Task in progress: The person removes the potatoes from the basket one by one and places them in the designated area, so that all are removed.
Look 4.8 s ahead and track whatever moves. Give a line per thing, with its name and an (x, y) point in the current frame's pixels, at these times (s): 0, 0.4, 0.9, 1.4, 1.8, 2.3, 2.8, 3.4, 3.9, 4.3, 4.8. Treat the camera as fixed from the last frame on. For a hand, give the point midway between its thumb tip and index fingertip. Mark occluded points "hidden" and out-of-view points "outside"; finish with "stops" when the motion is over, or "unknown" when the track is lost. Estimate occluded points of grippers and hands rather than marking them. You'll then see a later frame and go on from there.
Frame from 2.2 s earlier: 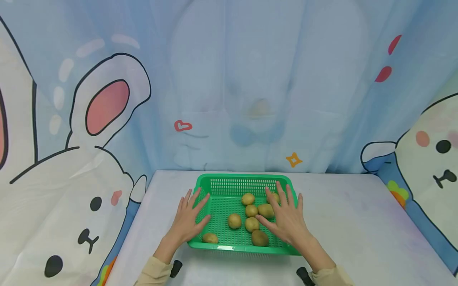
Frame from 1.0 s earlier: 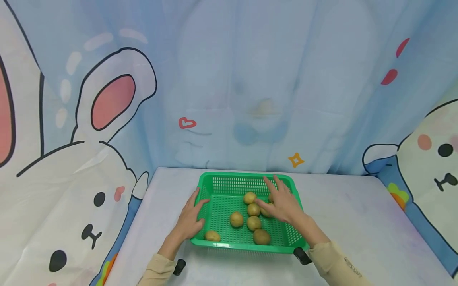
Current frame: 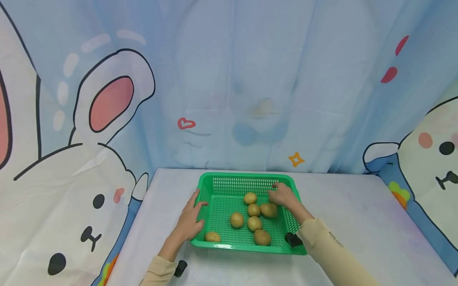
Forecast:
small round potato: (274, 198) (274, 198) (273, 199) (272, 199) (271, 199) (274, 189) (302, 180) (312, 198) (312, 205) stops
right hand: (283, 188) (287, 191) (288, 194) (285, 195) (287, 194) (288, 184) (315, 175) (326, 193) (326, 199) (326, 193) (307, 176)

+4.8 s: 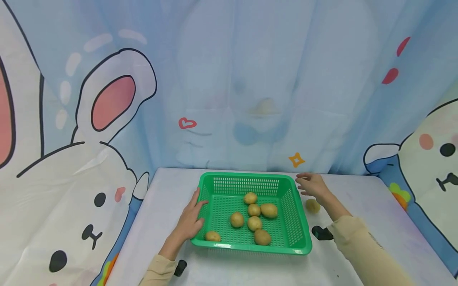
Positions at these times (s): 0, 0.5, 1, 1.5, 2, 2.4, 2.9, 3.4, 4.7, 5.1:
large oval potato: (269, 211) (269, 211) (269, 211) (269, 211) (269, 211) (272, 201) (286, 186) (310, 188) (331, 215) (332, 216)
right hand: (307, 177) (285, 179) (278, 193) (278, 200) (278, 200) (281, 190) (293, 176) (318, 180) (344, 207) (346, 199)

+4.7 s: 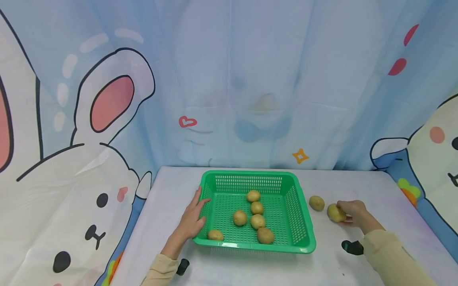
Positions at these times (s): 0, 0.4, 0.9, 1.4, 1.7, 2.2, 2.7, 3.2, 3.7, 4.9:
pale yellow potato: (253, 196) (253, 196) (253, 196) (253, 196) (253, 196) (253, 196) (252, 197) (252, 197) (253, 195) (286, 177)
right hand: (350, 204) (351, 196) (327, 177) (298, 178) (284, 185) (273, 193) (268, 191) (267, 191) (266, 190) (301, 171)

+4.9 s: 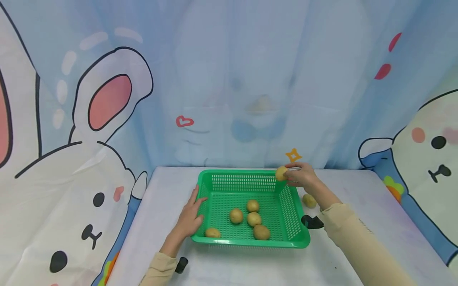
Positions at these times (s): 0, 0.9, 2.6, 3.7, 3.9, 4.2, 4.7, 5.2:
pale yellow potato: (282, 174) (340, 201) (350, 224) stops
right hand: (295, 169) (354, 196) unknown

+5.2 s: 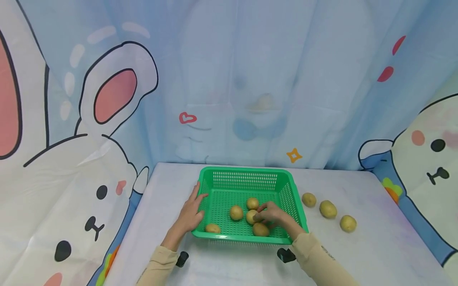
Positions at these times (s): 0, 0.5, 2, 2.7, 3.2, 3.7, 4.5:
round yellow potato: (253, 217) (253, 216) (314, 197) (342, 227) (341, 235) stops
right hand: (268, 213) (268, 211) (329, 194) (357, 223) (356, 231) unknown

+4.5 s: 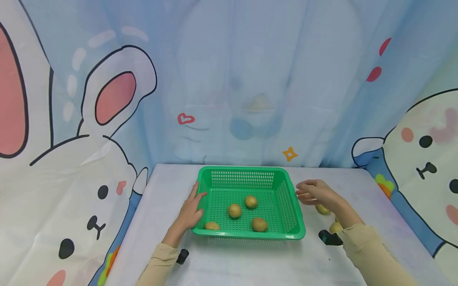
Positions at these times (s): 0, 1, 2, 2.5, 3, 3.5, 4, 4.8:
darker brown potato: (260, 225) (260, 225) (259, 225) (262, 209) (289, 193) (311, 206) (312, 213) (310, 219)
right hand: (308, 185) (276, 207) (268, 214) (272, 201) (299, 185) (325, 197) (327, 205) (323, 211)

